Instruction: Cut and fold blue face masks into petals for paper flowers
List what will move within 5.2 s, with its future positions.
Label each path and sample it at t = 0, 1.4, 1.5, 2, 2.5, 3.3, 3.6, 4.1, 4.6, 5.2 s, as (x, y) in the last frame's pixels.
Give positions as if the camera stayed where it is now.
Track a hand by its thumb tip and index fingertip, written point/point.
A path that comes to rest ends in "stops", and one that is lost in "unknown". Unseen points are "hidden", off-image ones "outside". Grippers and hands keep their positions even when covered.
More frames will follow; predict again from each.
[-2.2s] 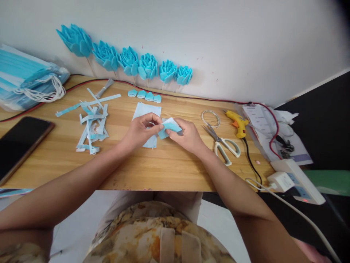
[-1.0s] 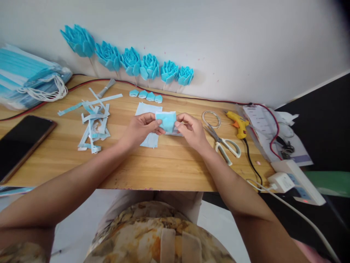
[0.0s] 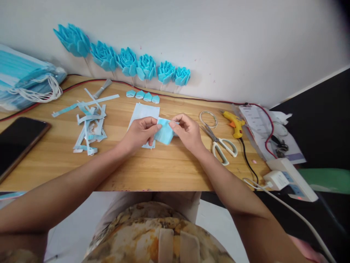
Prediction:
white-handled scissors: (219, 143) (219, 143) (219, 143) (219, 143) (219, 143) (219, 143) (219, 143) (219, 143) (215, 141) (220, 135)
small blue-and-white mask piece: (165, 131) (171, 132) (171, 132) (167, 136) (161, 122) (156, 119) (152, 115) (155, 119) (148, 113) (150, 90)
left hand: (165, 126)/(160, 130) (166, 133)/(164, 138) (166, 133)/(164, 138) (166, 131)/(163, 133) (159, 119)/(152, 122) (159, 117)/(157, 117) (154, 113)/(151, 113) (155, 115)/(154, 116) (146, 112)/(150, 111) (147, 91)/(154, 86)
right hand: (168, 123)/(171, 125) (174, 119)/(172, 122) (175, 119)/(173, 122) (165, 127)/(165, 127) (170, 126)/(168, 114) (174, 125)/(165, 117) (169, 130)/(167, 124) (163, 131)/(165, 135) (220, 149)/(216, 138) (231, 138)/(205, 122)

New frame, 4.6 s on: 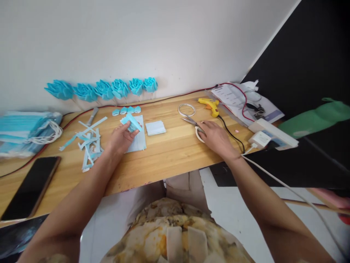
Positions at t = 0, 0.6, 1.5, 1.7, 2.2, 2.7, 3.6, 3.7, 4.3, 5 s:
white-handled scissors: (196, 126) (183, 119) (154, 129) (155, 130) (153, 128) (153, 126) (154, 126) (154, 127) stops
small blue-and-white mask piece: (132, 123) (126, 105) (121, 113) (123, 114) (133, 117) (135, 117) (135, 117) (134, 117) (131, 116) (131, 117)
left hand: (130, 122)/(132, 121) (125, 107)/(128, 102) (120, 115)/(122, 110) (121, 116)/(124, 109) (132, 119)/(132, 117) (134, 118)/(133, 119) (133, 117)/(132, 118) (133, 117)/(131, 117) (133, 116)/(131, 116) (133, 115)/(134, 116)
right hand: (201, 131)/(196, 124) (186, 118)/(173, 114) (153, 122)/(143, 132) (152, 123)/(142, 133) (152, 124)/(141, 131) (155, 119)/(143, 129) (158, 115)/(144, 130) (157, 117)/(144, 131) (156, 118)/(143, 131) (155, 120)/(140, 131)

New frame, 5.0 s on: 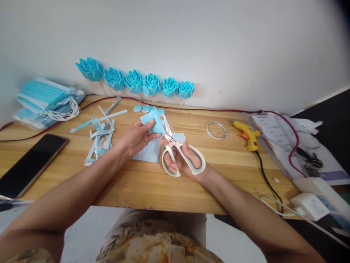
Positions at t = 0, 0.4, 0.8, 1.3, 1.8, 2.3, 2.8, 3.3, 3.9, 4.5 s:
small blue-and-white mask piece: (153, 122) (158, 125) (158, 125) (158, 125) (154, 124) (153, 125) (158, 130) stops
left hand: (157, 121)/(157, 122) (163, 125)/(163, 127) (163, 124)/(162, 128) (162, 124)/(162, 127) (158, 122)/(160, 124) (158, 121)/(159, 124) (163, 127)/(164, 129) (168, 135)/(168, 136) (167, 133)/(167, 135) (166, 133)/(166, 134)
right hand: (184, 140)/(160, 144) (185, 140)/(162, 144) (187, 137)/(163, 143) (184, 139)/(163, 144) (184, 141)/(162, 142) (181, 143)/(164, 131) (181, 141)/(164, 130) (184, 140)/(162, 135) (187, 140)/(166, 128) (186, 141)/(164, 134)

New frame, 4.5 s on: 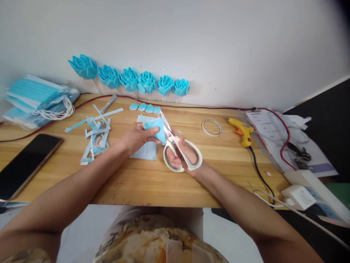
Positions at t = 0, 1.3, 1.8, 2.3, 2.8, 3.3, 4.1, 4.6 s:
white-handled scissors: (176, 144) (200, 141) (210, 142) stops
small blue-and-white mask piece: (155, 129) (165, 135) (171, 138) (171, 140) (165, 136) (170, 142) (170, 148) (169, 145)
left hand: (162, 130)/(163, 132) (169, 137)/(168, 137) (170, 138)/(172, 136) (168, 137)/(170, 145) (169, 137)/(167, 138) (171, 147)/(165, 147) (169, 145)/(164, 153) (168, 131)/(165, 147)
right hand: (182, 137)/(161, 132) (189, 127)/(189, 127) (174, 135)/(181, 141) (188, 129)/(185, 131) (179, 138)/(168, 142) (175, 137)/(173, 133) (174, 137)/(173, 137) (176, 135)/(174, 129)

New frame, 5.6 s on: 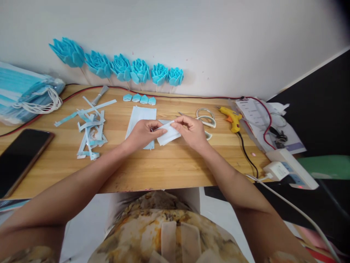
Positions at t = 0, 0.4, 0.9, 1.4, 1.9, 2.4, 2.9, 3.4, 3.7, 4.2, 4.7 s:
small blue-and-white mask piece: (168, 134) (169, 132) (169, 129) (171, 134) (167, 134) (167, 133) (170, 130) (172, 128) (195, 112) (169, 128) (168, 126)
left hand: (167, 131)/(163, 135) (168, 131)/(163, 135) (167, 128)/(163, 132) (169, 130)/(161, 138) (166, 130)/(160, 136) (167, 130)/(162, 135) (168, 135)/(164, 139) (169, 133)/(164, 138) (163, 126)/(168, 125) (164, 145)/(164, 144) (163, 153)/(166, 145)
right hand: (170, 123)/(172, 127) (173, 121)/(177, 128) (174, 121)/(171, 121) (172, 122)/(177, 129) (170, 129)/(166, 126) (170, 126)/(171, 130) (177, 120)/(176, 125) (180, 117)/(180, 122) (201, 103)/(200, 107) (174, 120)/(173, 123) (173, 119)/(173, 122)

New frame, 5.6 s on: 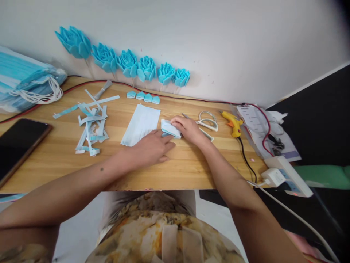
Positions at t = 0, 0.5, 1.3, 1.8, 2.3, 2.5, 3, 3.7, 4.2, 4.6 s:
stack of cut mask squares: (169, 134) (169, 134) (169, 134) (169, 134) (173, 130) (173, 130) (173, 121) (171, 126) stops
left hand: (166, 156)/(169, 149) (170, 144)/(174, 139) (170, 146)/(171, 143) (169, 146)/(171, 143) (168, 132)/(175, 121) (166, 131)/(173, 114) (170, 128)/(168, 121) (167, 133)/(169, 115) (166, 133)/(169, 113) (166, 132)/(168, 112)
right hand: (172, 123)/(170, 126) (171, 123)/(168, 123) (175, 123)/(173, 116) (174, 123)/(171, 117) (174, 127)/(173, 126) (173, 128)/(170, 126) (171, 130)/(171, 114) (171, 133)/(169, 117) (169, 134)/(168, 123) (170, 133)/(169, 128)

